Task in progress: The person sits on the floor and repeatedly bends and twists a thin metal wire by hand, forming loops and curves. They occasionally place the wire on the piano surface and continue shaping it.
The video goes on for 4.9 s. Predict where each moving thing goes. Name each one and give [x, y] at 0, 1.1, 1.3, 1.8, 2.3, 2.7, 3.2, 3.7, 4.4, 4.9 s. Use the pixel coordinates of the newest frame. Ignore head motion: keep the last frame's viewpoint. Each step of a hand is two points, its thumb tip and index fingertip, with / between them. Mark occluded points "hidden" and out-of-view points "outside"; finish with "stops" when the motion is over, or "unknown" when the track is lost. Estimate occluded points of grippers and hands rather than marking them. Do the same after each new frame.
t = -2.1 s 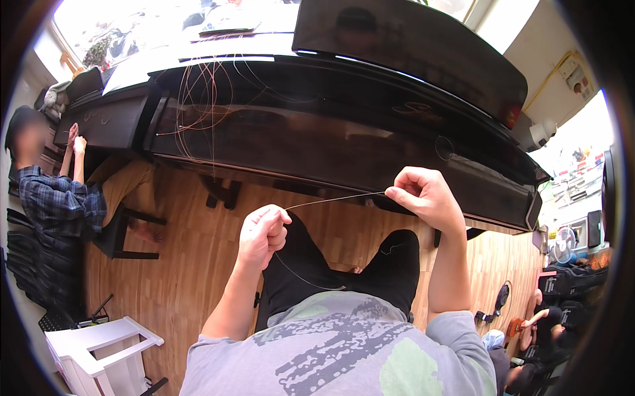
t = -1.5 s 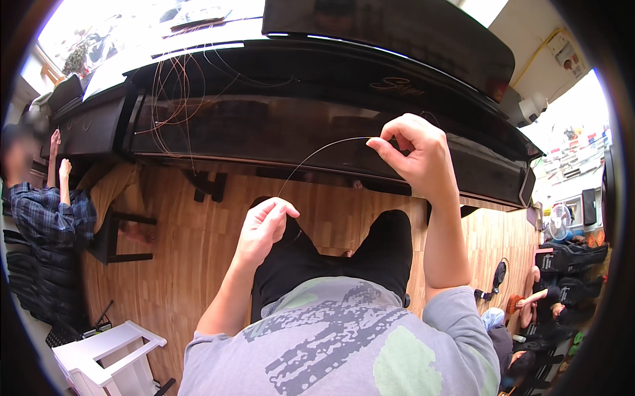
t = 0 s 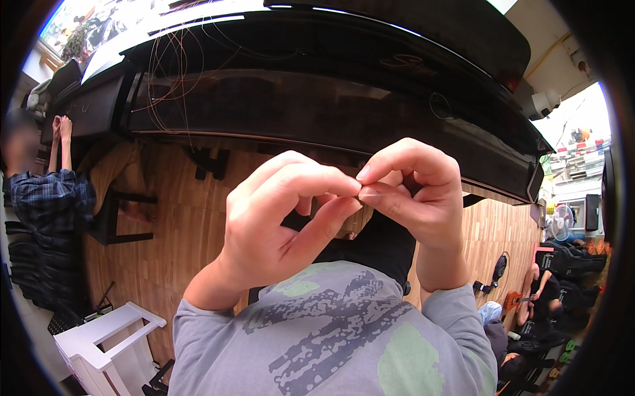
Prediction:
long thin silver wire: [358, 196] [360, 220] [362, 224] [372, 220] [383, 236] [382, 247] [380, 243] [378, 236] [376, 230] [376, 231]
left hand: [349, 203]/[347, 188] [341, 221]/[350, 217] [344, 224]/[353, 220] [355, 231]/[357, 222] [369, 243]/[371, 235] [368, 256]/[370, 248] [368, 260]/[374, 252] [361, 261]/[363, 254] stops
right hand: [357, 195]/[362, 174] [362, 228]/[366, 208] [361, 233]/[366, 214] [369, 237]/[383, 218] [381, 260]/[403, 239] [380, 266]/[404, 248] [379, 259]/[404, 250] [378, 257]/[396, 248] stops

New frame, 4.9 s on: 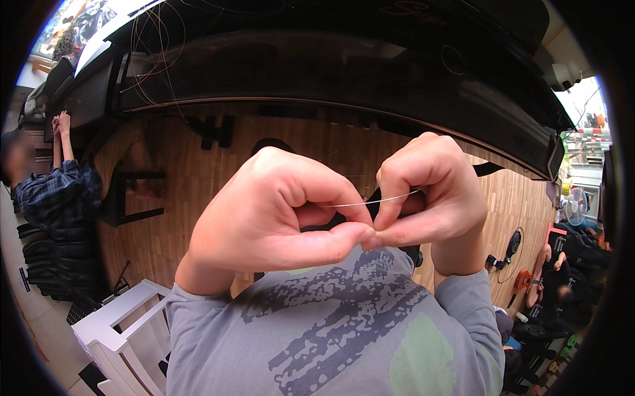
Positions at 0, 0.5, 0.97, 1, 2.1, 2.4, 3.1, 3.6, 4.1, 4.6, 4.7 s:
long thin silver wire: [369, 203] [366, 198] [368, 192] [368, 192] [373, 189] [372, 185] [377, 180] [373, 165] [384, 190] [390, 225] [393, 227]
left hand: [350, 236]/[355, 231] [348, 233]/[349, 230] [353, 230]/[356, 227] [353, 230]/[356, 227] [365, 229]/[361, 226] [369, 227]/[365, 227] [365, 207]/[366, 207] [369, 197]/[374, 196] [376, 217]/[379, 211] [370, 260]/[374, 240] [374, 258]/[381, 243]
right hand: [371, 241]/[396, 227] [366, 240]/[387, 225] [370, 242]/[390, 226] [371, 242]/[390, 226] [376, 242]/[395, 225] [378, 247]/[402, 219] [378, 230]/[410, 210] [382, 222]/[396, 202] [390, 232]/[410, 221] [395, 238]/[413, 235] [396, 238]/[413, 235]

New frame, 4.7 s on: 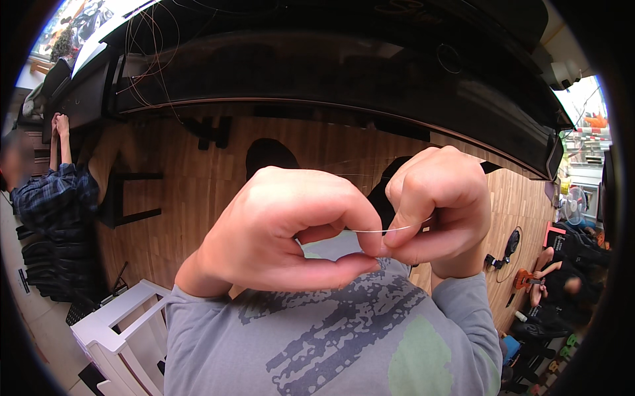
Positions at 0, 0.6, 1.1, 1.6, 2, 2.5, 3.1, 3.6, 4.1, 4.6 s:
long thin silver wire: [383, 231] [382, 252] [378, 267] [385, 227] [370, 177] [357, 159] [198, 30] outside outside outside
left hand: [364, 263]/[369, 247] [369, 264]/[374, 248] [367, 275]/[361, 261] [370, 272]/[371, 244] [371, 221]/[373, 221] [363, 199]/[360, 198] [199, 45]/[212, 44] outside outside/[176, 0] outside
right hand: [386, 242]/[404, 239] [385, 254]/[409, 248] [372, 270]/[406, 258] [383, 263]/[412, 241] [376, 250]/[399, 220] [365, 223]/[388, 197] outside outside outside outside

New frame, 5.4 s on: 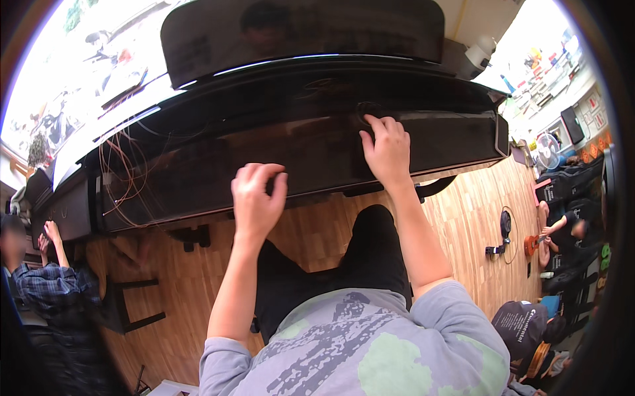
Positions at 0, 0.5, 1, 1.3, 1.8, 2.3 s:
small coil of silver wire: [369, 114] [336, 143] [310, 128] [307, 133] [312, 123] [312, 126]
left hand: [277, 175]/[277, 170] [321, 145]/[320, 136] [300, 127]/[297, 115] [300, 123]/[298, 118] [304, 122]/[294, 113] [303, 124]/[299, 116]
right hand: [364, 132]/[366, 124] [335, 158]/[336, 156] [317, 122]/[320, 116] [316, 121]/[316, 118] [324, 112]/[322, 111] [325, 116]/[322, 113]

